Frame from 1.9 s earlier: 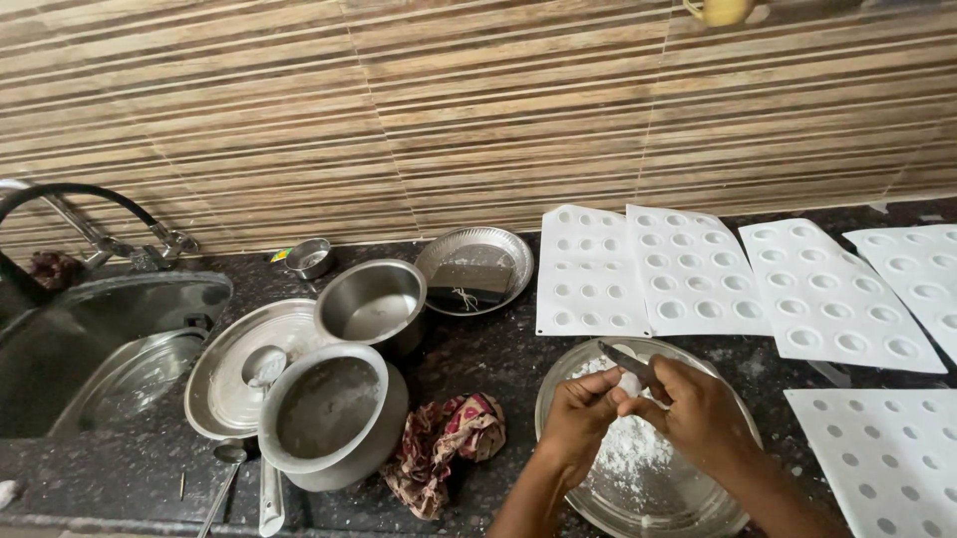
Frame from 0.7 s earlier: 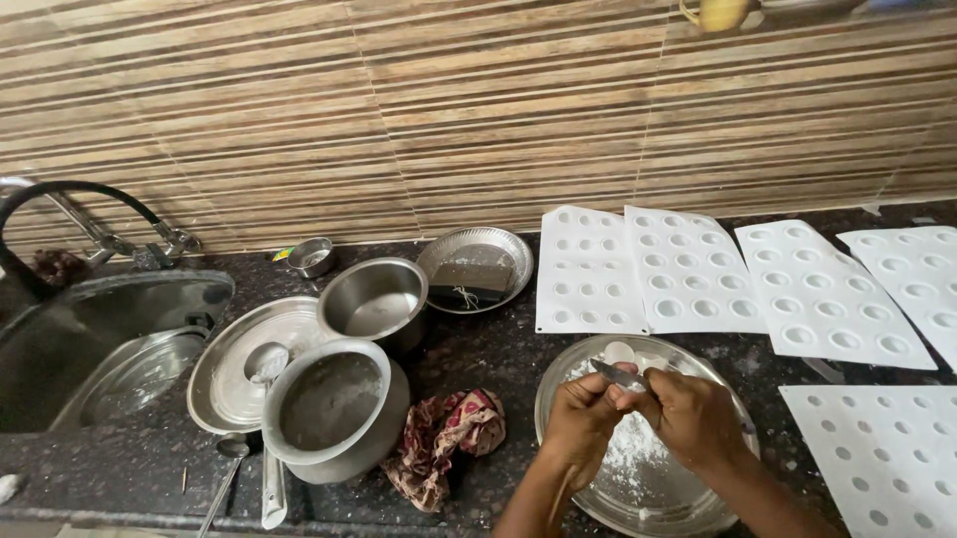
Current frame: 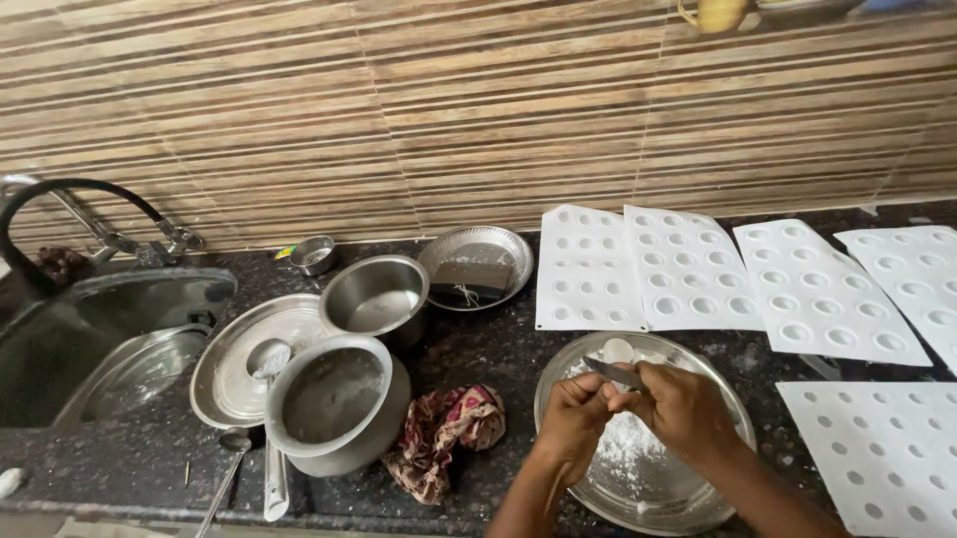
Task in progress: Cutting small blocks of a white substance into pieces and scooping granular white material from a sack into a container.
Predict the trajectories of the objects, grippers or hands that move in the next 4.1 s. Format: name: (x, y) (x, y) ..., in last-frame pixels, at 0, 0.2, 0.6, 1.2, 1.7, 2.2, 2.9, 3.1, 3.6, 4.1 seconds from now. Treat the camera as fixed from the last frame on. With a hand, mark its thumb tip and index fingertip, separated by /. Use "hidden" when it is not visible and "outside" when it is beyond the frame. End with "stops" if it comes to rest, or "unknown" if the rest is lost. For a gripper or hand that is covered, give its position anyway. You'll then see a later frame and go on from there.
small white block: (621, 384) (616, 383) (622, 384) (621, 384) (619, 380) (621, 378) (603, 373) (611, 376) (615, 386) (624, 398)
left hand: (615, 384)/(627, 379) (616, 380)/(629, 377) (616, 393)/(621, 382) (617, 383)/(625, 392) (614, 384)/(624, 371) (614, 380)/(626, 378) (602, 379)/(604, 363) (611, 384)/(611, 366) (619, 391)/(614, 387) (623, 402)/(620, 388)
right hand: (609, 402)/(632, 369) (610, 400)/(646, 390) (611, 413)/(645, 379) (613, 403)/(654, 393) (613, 402)/(642, 370) (615, 395)/(648, 394) (642, 368)/(654, 370) (616, 386)/(644, 397) (620, 399)/(618, 397) (628, 412)/(626, 401)

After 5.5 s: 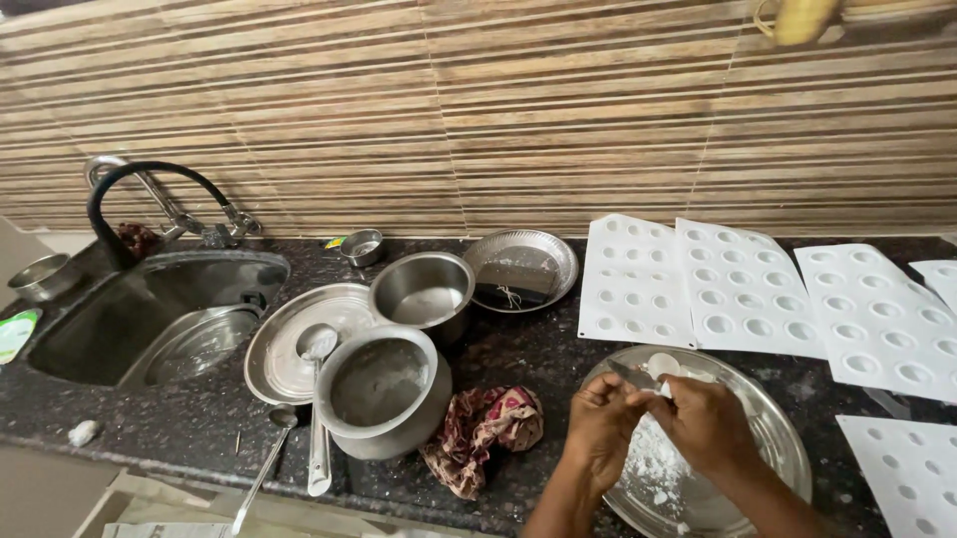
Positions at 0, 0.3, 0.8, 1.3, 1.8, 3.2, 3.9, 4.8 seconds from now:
small kitchen knife: (646, 383) (648, 382) (650, 363) (672, 370) (698, 385) (698, 398) (669, 369) (338, 450)
small white block: (665, 390) (655, 384) (637, 374) (657, 381) (695, 407) (649, 433) (624, 434) (305, 478)
left hand: (633, 384)/(628, 377) (619, 378)/(620, 359) (632, 375)/(642, 362) (653, 388)/(657, 367) (693, 409)/(696, 391) (654, 431)/(640, 416) (635, 435)/(619, 419) (304, 487)/(304, 466)
right hand: (632, 396)/(657, 386) (657, 384)/(671, 382) (634, 389)/(667, 394) (654, 398)/(684, 397) (696, 423)/(716, 410) (706, 404)/(716, 409) (690, 396)/(681, 389) (330, 478)/(337, 471)

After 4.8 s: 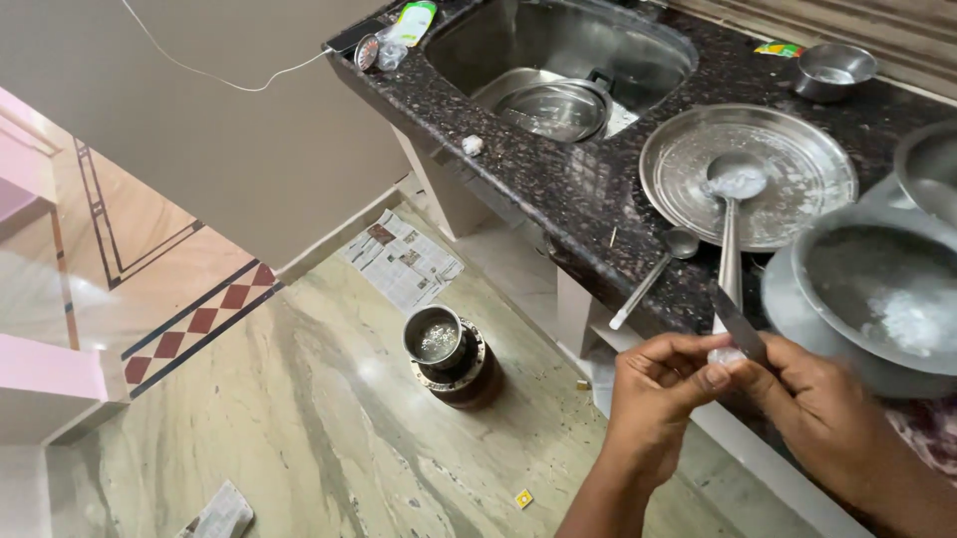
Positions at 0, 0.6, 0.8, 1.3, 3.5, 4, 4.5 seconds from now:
small kitchen knife: (748, 341) (721, 335) (819, 362) outside hidden hidden outside
small white block: (725, 357) (699, 358) (761, 376) outside hidden hidden hidden
grey aluminium pot: (882, 296) (882, 296) (882, 296) (882, 296) (880, 325) (920, 351) (832, 504)
left hand: (726, 369)/(723, 341) (703, 371)/(692, 348) (770, 387)/(754, 360) outside unknown
right hand: (731, 367)/(721, 357) (709, 365)/(715, 373) (774, 394)/(772, 402) outside (914, 392)/(921, 360) outside outside

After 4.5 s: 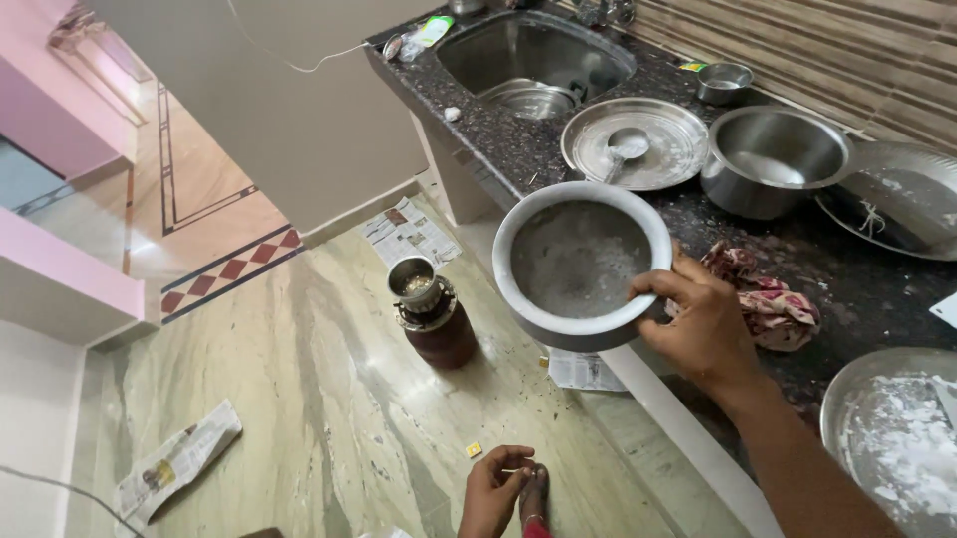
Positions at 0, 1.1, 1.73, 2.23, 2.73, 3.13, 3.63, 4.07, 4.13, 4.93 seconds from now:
grey aluminium pot: (582, 265) (359, 507) (348, 473) outside outside outside outside outside outside outside
left hand: (527, 472)/(530, 453) outside (405, 527)/(405, 507) outside outside outside outside outside outside outside
right hand: (644, 315)/(636, 285) (401, 508)/(392, 489) (376, 477)/(363, 462) outside/(363, 526) outside outside outside outside outside outside

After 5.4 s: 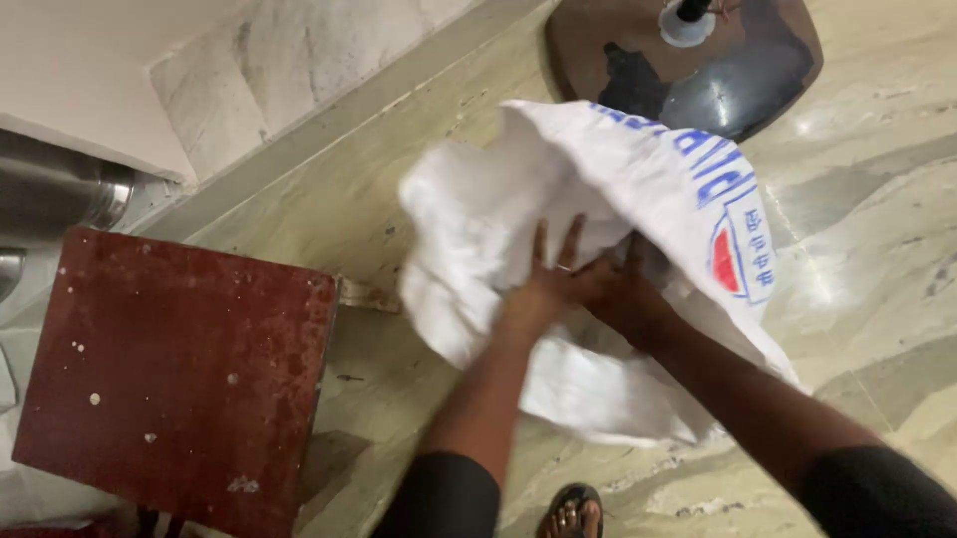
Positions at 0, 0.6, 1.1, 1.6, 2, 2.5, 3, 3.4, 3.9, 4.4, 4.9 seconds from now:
grey aluminium pot: (636, 266) (592, 292) (533, 279) (536, 305) (536, 305) (536, 305) (536, 305) (536, 305) (552, 320) (568, 312) (553, 284)
white sack with blue print: (606, 269) (571, 282) (544, 275) (571, 316) (552, 320) (558, 319) (568, 303) (575, 291) (584, 310) (584, 310) (576, 290)
left hand: (511, 270)/(567, 234) (525, 311)/(543, 292) (466, 267)/(495, 216) (427, 319)/(447, 298) (399, 289)/(400, 277) (493, 255)/(539, 223) (523, 293)/(531, 257) (459, 358)/(481, 339) (521, 291)/(509, 276) (539, 296)/(528, 295) (509, 343)/(449, 344)
right hand: (597, 291)/(583, 261) (586, 232)/(594, 197) (569, 261)/(576, 216) (697, 303)/(693, 297) (693, 306)/(692, 293) (576, 394)/(552, 352) (612, 348)/(593, 310) (653, 264)/(647, 268) (568, 300)/(594, 256) (533, 353)/(567, 276) (520, 318)/(533, 252)

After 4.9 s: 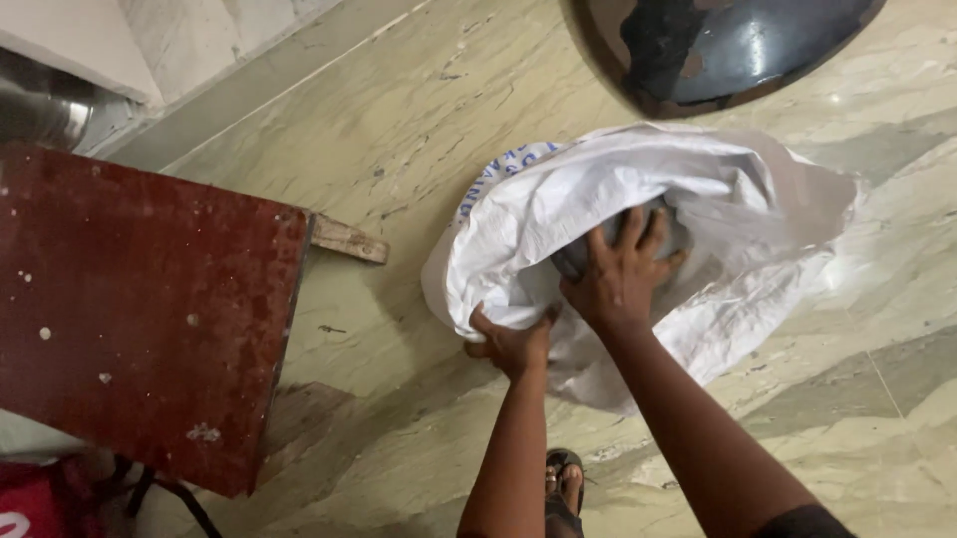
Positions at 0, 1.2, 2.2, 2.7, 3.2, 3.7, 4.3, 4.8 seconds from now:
grey aluminium pot: (616, 251) (580, 267) (595, 338) (709, 379) hidden hidden hidden hidden
white sack with blue print: (625, 262) (616, 277) (624, 304) (691, 355) (726, 372) (726, 372) hidden hidden
left hand: (546, 312)/(479, 307) (548, 411)/(501, 322) (582, 456)/(531, 365) (594, 532)/(502, 413) unknown
right hand: (562, 286)/(588, 215) (534, 307)/(558, 246) (644, 351)/(621, 330) (800, 408)/(734, 367) unknown

